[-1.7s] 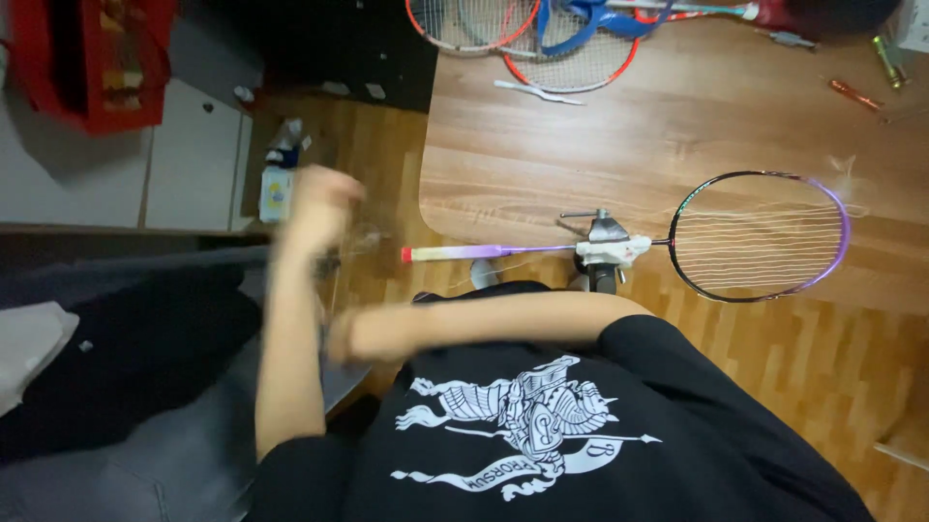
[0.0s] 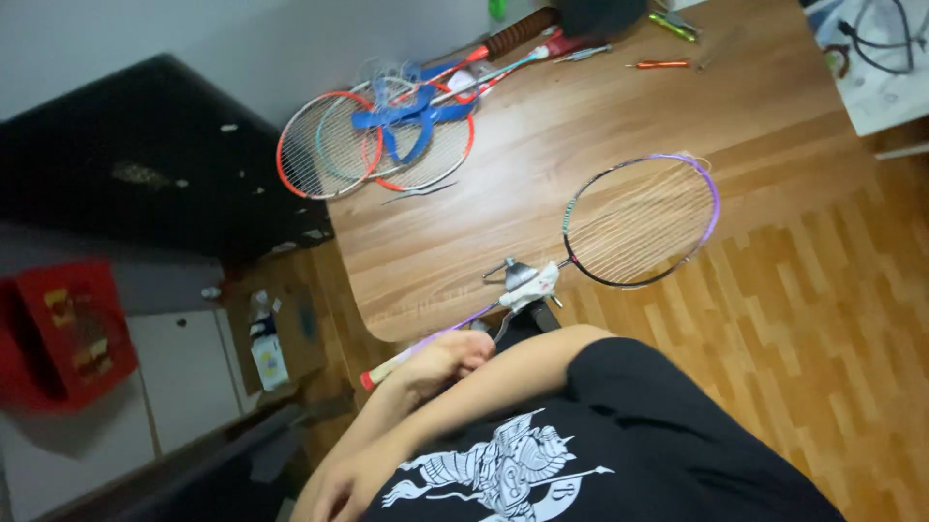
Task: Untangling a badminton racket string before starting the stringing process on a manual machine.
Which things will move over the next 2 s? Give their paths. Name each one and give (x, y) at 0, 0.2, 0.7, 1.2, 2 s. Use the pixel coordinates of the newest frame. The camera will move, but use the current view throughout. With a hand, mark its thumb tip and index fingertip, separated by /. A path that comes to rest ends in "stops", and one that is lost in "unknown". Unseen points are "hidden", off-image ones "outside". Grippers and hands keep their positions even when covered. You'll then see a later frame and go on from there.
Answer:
thin pale racket string: (496, 326) (419, 274) (413, 271) (425, 289) (436, 296)
left hand: (478, 348)/(478, 358) (359, 287)/(358, 285) (310, 276)/(320, 284) (339, 294)/(332, 289) (380, 282)/(386, 292)
right hand: outside (423, 353)/(402, 341) (512, 236)/(531, 213) (506, 236)/(525, 250) (654, 161)/(672, 149)

